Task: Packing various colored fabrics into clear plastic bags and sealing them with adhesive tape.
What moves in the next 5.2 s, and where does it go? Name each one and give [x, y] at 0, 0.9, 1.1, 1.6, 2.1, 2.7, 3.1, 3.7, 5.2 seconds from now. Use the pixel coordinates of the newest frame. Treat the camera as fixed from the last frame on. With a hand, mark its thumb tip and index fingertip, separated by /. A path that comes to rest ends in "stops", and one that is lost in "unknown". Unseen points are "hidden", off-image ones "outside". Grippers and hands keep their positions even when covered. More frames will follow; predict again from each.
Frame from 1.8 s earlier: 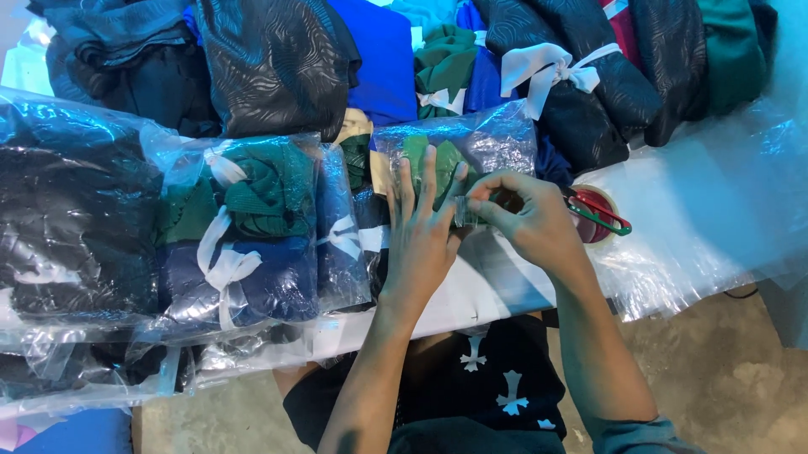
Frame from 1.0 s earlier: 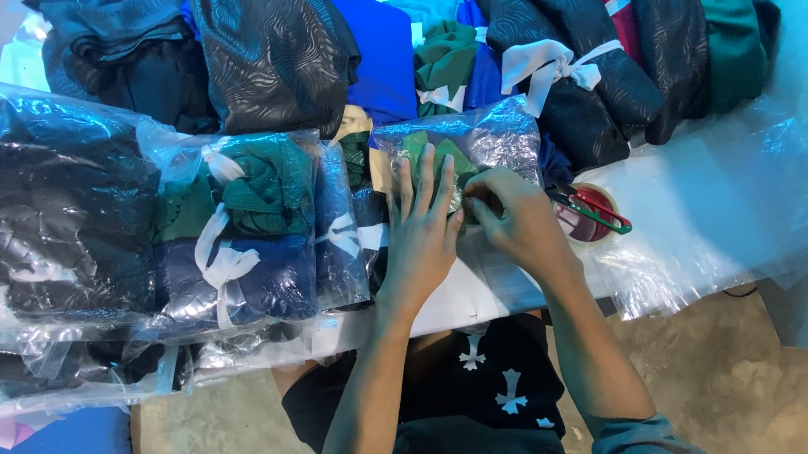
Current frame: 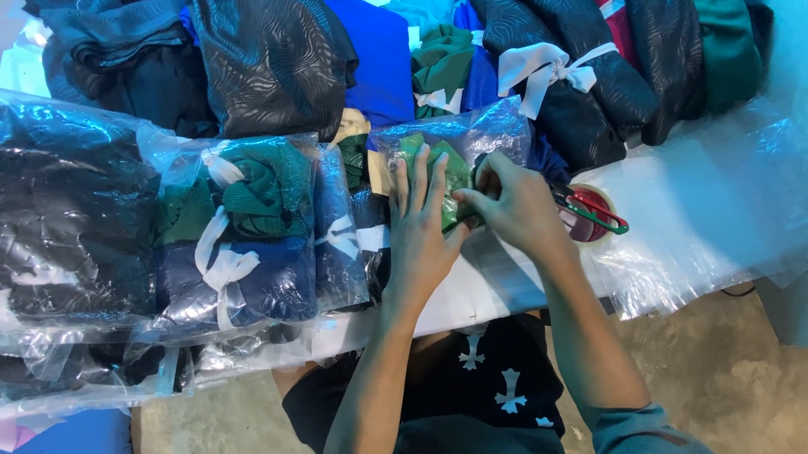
bagged navy and green fabric: [452, 166] [446, 168] [445, 182] [456, 175] [511, 178] [472, 187] [446, 192] [436, 194] [64, 52]
left hand: [469, 223]/[446, 155] [442, 187]/[373, 148] [460, 184]/[387, 161] [450, 179]/[400, 148] [462, 178]/[429, 163] [462, 179]/[410, 168] [444, 178]/[389, 174] [425, 186]/[386, 180] outside
right hand: [463, 197]/[480, 189] [482, 187]/[497, 152] [476, 195]/[504, 154] [461, 239]/[495, 158] [548, 212]/[555, 211] [507, 176]/[506, 180] [482, 177]/[477, 197] [461, 169]/[460, 169] [172, 14]/outside

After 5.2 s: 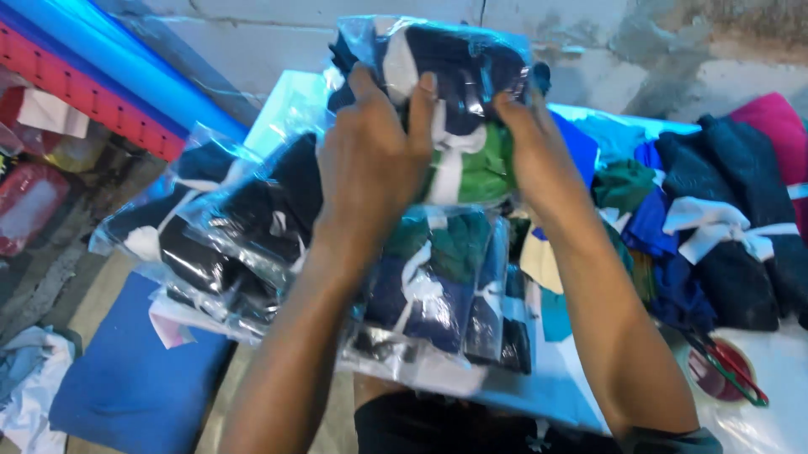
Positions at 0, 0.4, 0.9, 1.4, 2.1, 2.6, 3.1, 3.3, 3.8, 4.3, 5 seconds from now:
bagged navy and green fabric: [444, 113] [409, 100] [401, 131] [406, 122] [378, 107] stops
clear plastic bag: hidden hidden hidden hidden hidden hidden outside outside outside outside [599, 272]
left hand: [423, 87]/[362, 79] [385, 58]/[387, 52] [419, 104]/[356, 88] [418, 116]/[406, 58] [671, 273]/[704, 223] [643, 334]/[631, 330] outside outside outside [807, 384]/[805, 346] [571, 276]/[547, 266]
right hand: [504, 105]/[488, 80] [437, 79]/[441, 96] [433, 107]/[438, 80] [429, 113]/[436, 80] [683, 304]/[697, 283] [654, 355]/[656, 331] outside outside outside outside [652, 282]/[623, 280]

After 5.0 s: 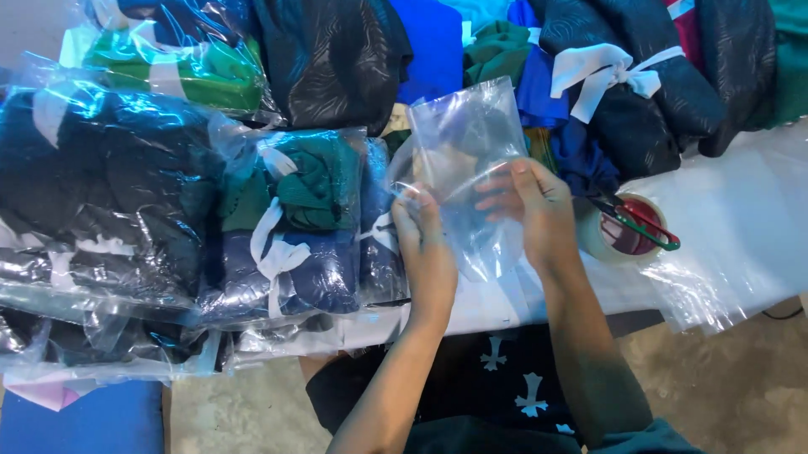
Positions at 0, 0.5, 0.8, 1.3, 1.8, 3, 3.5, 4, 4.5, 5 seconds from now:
clear plastic bag: [465, 170] [455, 174] [452, 175] [438, 182] [435, 188] [443, 184] [455, 188] [479, 180] [486, 176] [524, 100]
left hand: [424, 187]/[414, 182] [432, 192]/[444, 203] [453, 190]/[450, 208] [494, 204]/[483, 226] [486, 216]/[471, 229] [487, 202]/[483, 196] [488, 203]/[487, 194] [503, 203]/[500, 172] [476, 194]/[476, 178] [499, 194]/[484, 189]
right hand: [520, 162]/[496, 170] [506, 168]/[487, 181] [499, 175]/[506, 163] [489, 196]/[470, 182] [475, 191]/[471, 184] [500, 210]/[489, 185] [502, 210]/[481, 186] [511, 231]/[507, 177] [541, 191]/[521, 137] [627, 156]/[666, 105]

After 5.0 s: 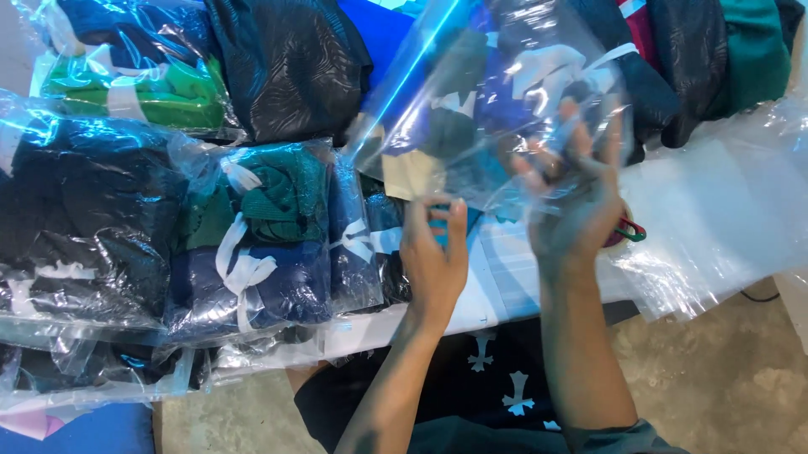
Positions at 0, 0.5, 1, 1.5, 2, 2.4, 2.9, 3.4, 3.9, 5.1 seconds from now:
clear plastic bag: [486, 107] [441, 111] [438, 118] [442, 131] [444, 128] [430, 148] [434, 149] [423, 146] [409, 132] [395, 196]
left hand: [463, 200]/[452, 196] [455, 187]/[425, 182] [432, 187]/[403, 182] [411, 186]/[415, 180] [453, 191]/[430, 183] [460, 189]/[409, 177] [432, 196]/[413, 188] [442, 215]/[368, 201] [456, 213]/[426, 167] [469, 280]/[441, 217]
right hand: [585, 157]/[619, 106] [491, 201]/[500, 144] [491, 216]/[464, 178] [519, 262]/[481, 178] [446, 205]/[425, 185] [438, 221]/[438, 187] [468, 263]/[492, 288] [457, 214]/[444, 194] [461, 209]/[451, 179] [474, 136]/[477, 110]

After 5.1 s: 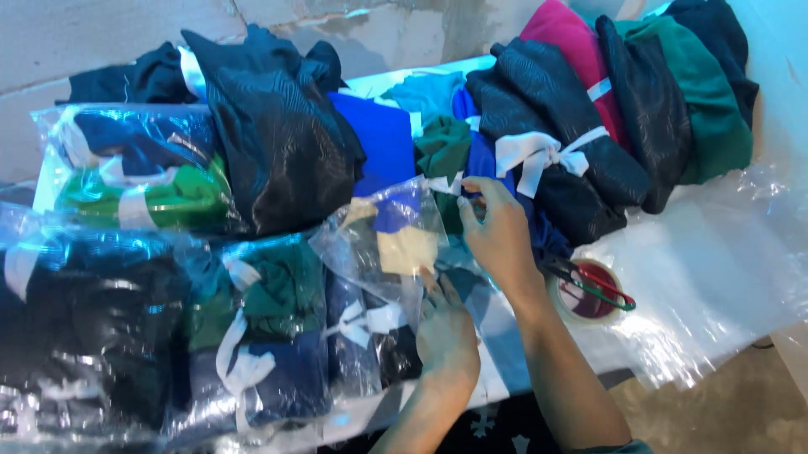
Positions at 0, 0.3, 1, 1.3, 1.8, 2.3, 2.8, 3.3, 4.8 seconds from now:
clear plastic bag: [391, 259] [397, 284] [394, 256] [387, 253] [411, 285] [411, 285] [421, 270] [407, 238] [410, 228]
dark green fabric bundle with white tie: [444, 170] [442, 178] [441, 179] [440, 180] [459, 164] [468, 221] [466, 252] [512, 230] [543, 254]
left hand: [468, 339]/[437, 276] [463, 318]/[433, 263] [477, 317]/[446, 267] [460, 266]/[453, 264] [481, 191]/[430, 167] [502, 279]/[449, 242] [498, 331]/[456, 278] [452, 297]/[446, 267] [458, 268]/[462, 288]
right hand: [464, 206]/[465, 182] [428, 189]/[459, 177] [434, 195]/[452, 177] [432, 204]/[448, 182] [468, 185]/[473, 144] [490, 223]/[479, 193] [491, 258]/[480, 229] [516, 246]/[531, 215] [539, 262]/[579, 217]

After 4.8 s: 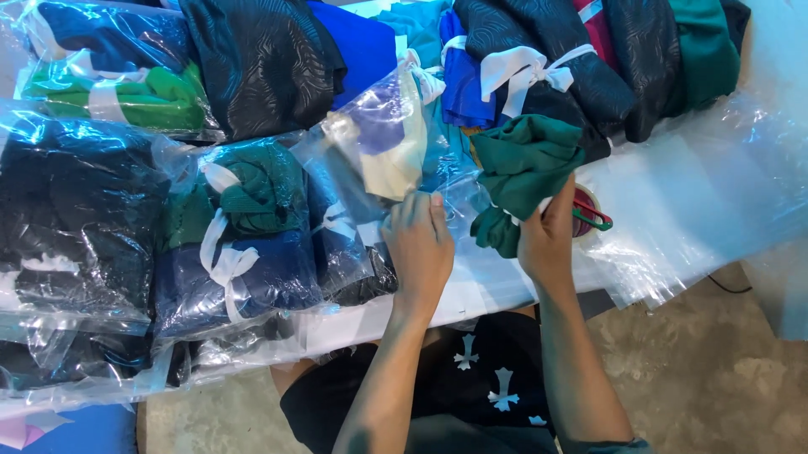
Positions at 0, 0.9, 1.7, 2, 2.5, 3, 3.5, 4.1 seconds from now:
clear plastic bag: [391, 158] [393, 153] [378, 172] [381, 166] [395, 147] [397, 160] [419, 147] [423, 164]
dark green fabric bundle with white tie: [523, 179] [528, 162] [486, 197] [479, 207] [459, 185] [444, 191] [435, 165] [418, 148]
left hand: [438, 194]/[442, 217] [469, 203]/[448, 183] [445, 189]/[454, 182] [451, 183]/[458, 178] [504, 201]/[498, 202] [525, 237]/[519, 215] [494, 223]/[474, 187] [504, 212]/[469, 172]
right hand: [518, 189]/[560, 144] [520, 174]/[566, 127] [475, 215]/[494, 187] [480, 228]/[473, 220] [482, 218]/[479, 239] [450, 232]/[458, 238] [452, 238]/[458, 239] [471, 241]/[474, 235]

